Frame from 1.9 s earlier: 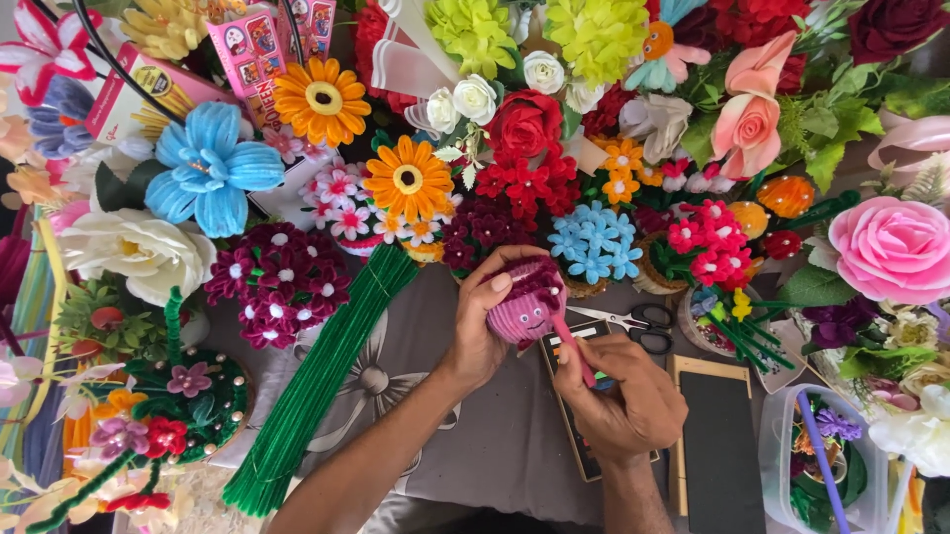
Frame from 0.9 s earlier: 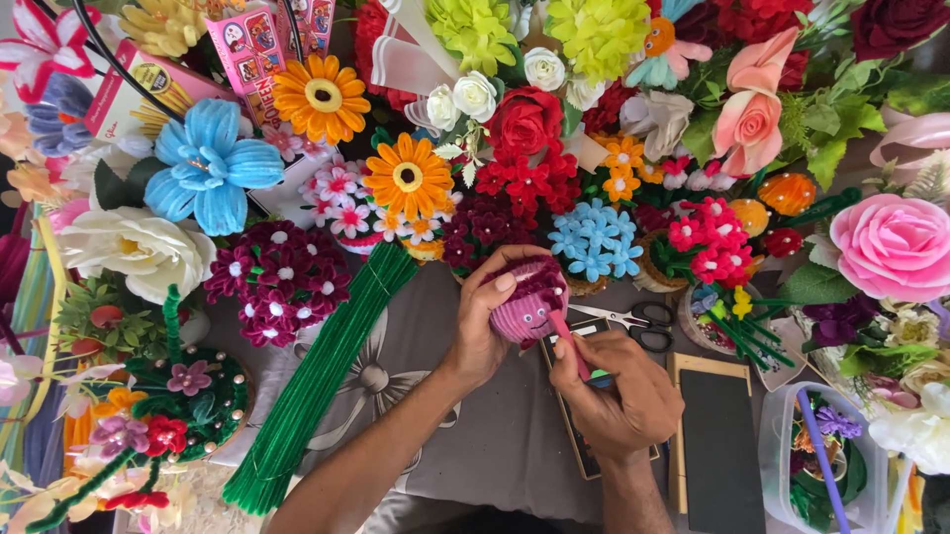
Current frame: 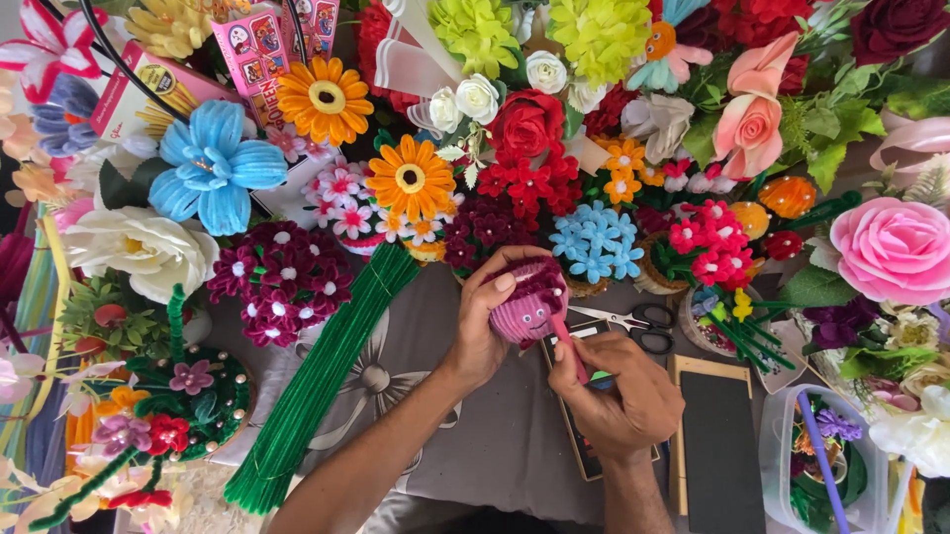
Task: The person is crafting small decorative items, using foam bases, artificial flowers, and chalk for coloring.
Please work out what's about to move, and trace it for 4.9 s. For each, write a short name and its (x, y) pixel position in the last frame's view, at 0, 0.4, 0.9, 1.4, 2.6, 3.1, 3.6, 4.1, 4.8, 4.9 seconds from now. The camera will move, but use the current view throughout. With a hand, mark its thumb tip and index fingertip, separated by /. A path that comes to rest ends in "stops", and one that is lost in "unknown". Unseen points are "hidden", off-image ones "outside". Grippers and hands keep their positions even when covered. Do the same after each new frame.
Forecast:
pink pipe-cleaner pot with a smiley face: (527, 300) (519, 308) (425, 260) (444, 262) (486, 275) stops
pink chalk stick: (566, 341) (612, 317) (591, 300) (565, 315) (523, 316) (524, 316) (527, 316) stops
left hand: (513, 280)/(545, 259) (499, 289)/(549, 266) (352, 237)/(448, 207) (384, 223)/(469, 217) (442, 231)/(502, 229) (446, 233)/(505, 231) stops
right hand: (566, 348)/(583, 351) (610, 336)/(625, 335) (593, 320)/(606, 313) (565, 335)/(583, 326) (525, 323)/(538, 325) (523, 324)/(538, 330) (527, 324)/(538, 332) (526, 324)/(537, 332) (527, 325)/(540, 333) (530, 328)/(543, 337)

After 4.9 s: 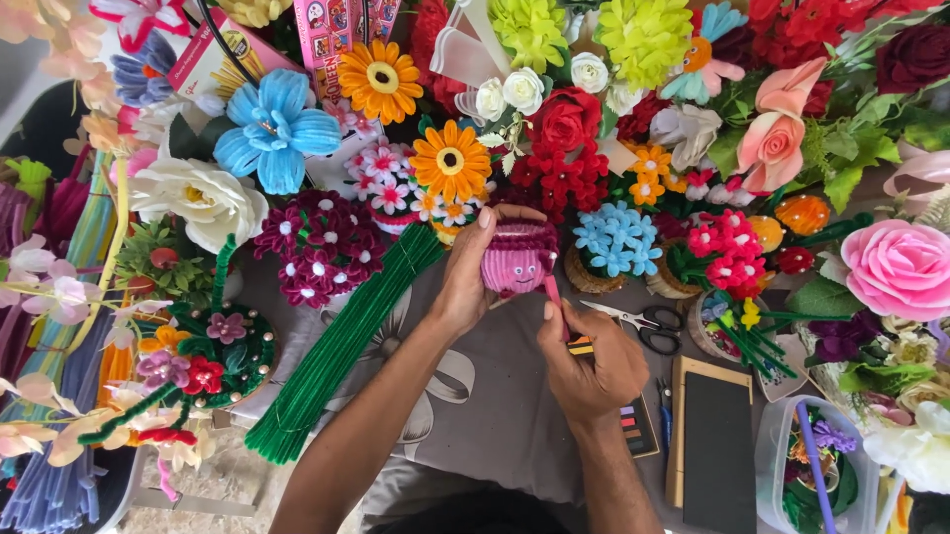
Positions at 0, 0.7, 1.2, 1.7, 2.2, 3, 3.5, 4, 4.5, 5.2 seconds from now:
pink pipe-cleaner pot with a smiley face: (517, 257) (518, 260) (520, 261) (522, 262) (521, 261) (526, 260) (532, 268) (532, 277) (530, 272) (521, 270)
pink chalk stick: (555, 298) (555, 301) (556, 299) (552, 300) (558, 302) (542, 313) (617, 351) (590, 358) stops
left hand: (487, 211)/(540, 218) (490, 213)/(542, 220) (492, 215)/(544, 221) (493, 215)/(545, 221) (495, 216)/(544, 221) (513, 223)/(546, 219) (502, 240)/(549, 228) (504, 233)/(562, 239) (501, 220)/(561, 229) (488, 216)/(560, 228)
right hand: (552, 306)/(563, 316) (556, 306)/(566, 317) (555, 305)/(564, 315) (552, 305)/(561, 316) (556, 308)/(563, 321) (537, 318)/(547, 328) (620, 362)/(625, 353) (596, 362)/(592, 356) (593, 359)/(585, 352) (602, 366)/(594, 359)

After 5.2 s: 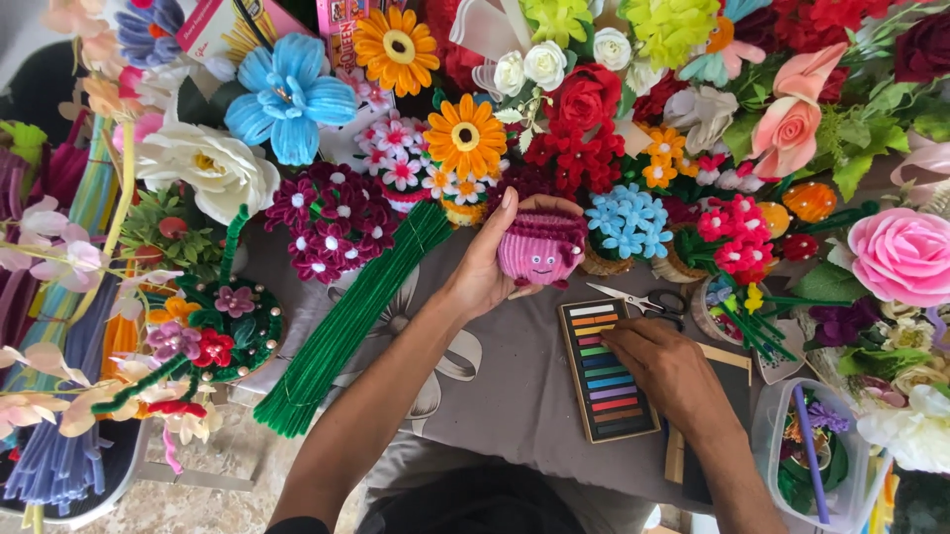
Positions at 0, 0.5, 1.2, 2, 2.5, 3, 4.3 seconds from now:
pink pipe-cleaner pot with a smiley face: (540, 248) (558, 248) (526, 310) stops
black foam sheet: (723, 408) (723, 408) (723, 408) (753, 387) (738, 378) (625, 330) (622, 356)
left hand: (512, 191)/(582, 206) (523, 227)/(589, 214) (551, 361)/(541, 277) (545, 347)/(530, 327) (605, 417)/(595, 379) (589, 381)/(593, 348) (603, 405)/(598, 360)
right hand: (610, 347)/(603, 340) (606, 362)/(602, 342) outside (691, 443)/(749, 429) (693, 437)/(748, 427) (591, 395)/(629, 368) (678, 414)/(745, 399)

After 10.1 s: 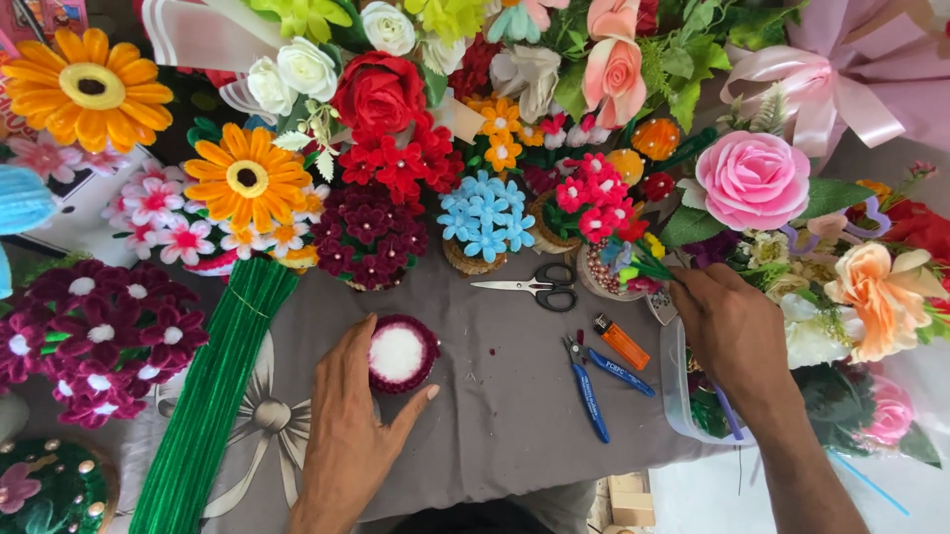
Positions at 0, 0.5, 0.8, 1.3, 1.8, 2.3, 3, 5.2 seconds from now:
pink pipe-cleaner pot with a smiley face: (399, 353) (399, 353) (399, 353) (398, 354) (418, 365) (425, 369) (405, 353) (408, 348)
bunch of small pipe-cleaner flowers with green stems: (641, 263) (655, 271) (659, 283) (628, 321) (513, 330) (529, 340) (529, 340) (561, 309)
left hand: (433, 389)/(371, 320) (428, 387)/(367, 318) (428, 388)/(367, 320) (428, 384)/(375, 323) (447, 407)/(399, 329) (448, 407)/(411, 330) (427, 393)/(390, 317) unknown
right hand: (672, 287)/(670, 272) (679, 308)/(682, 285) (685, 322)/(690, 299) (667, 364)/(667, 334) (530, 354)/(529, 329) (565, 380)/(572, 337) (609, 347)/(603, 320) (611, 322)/(607, 308)

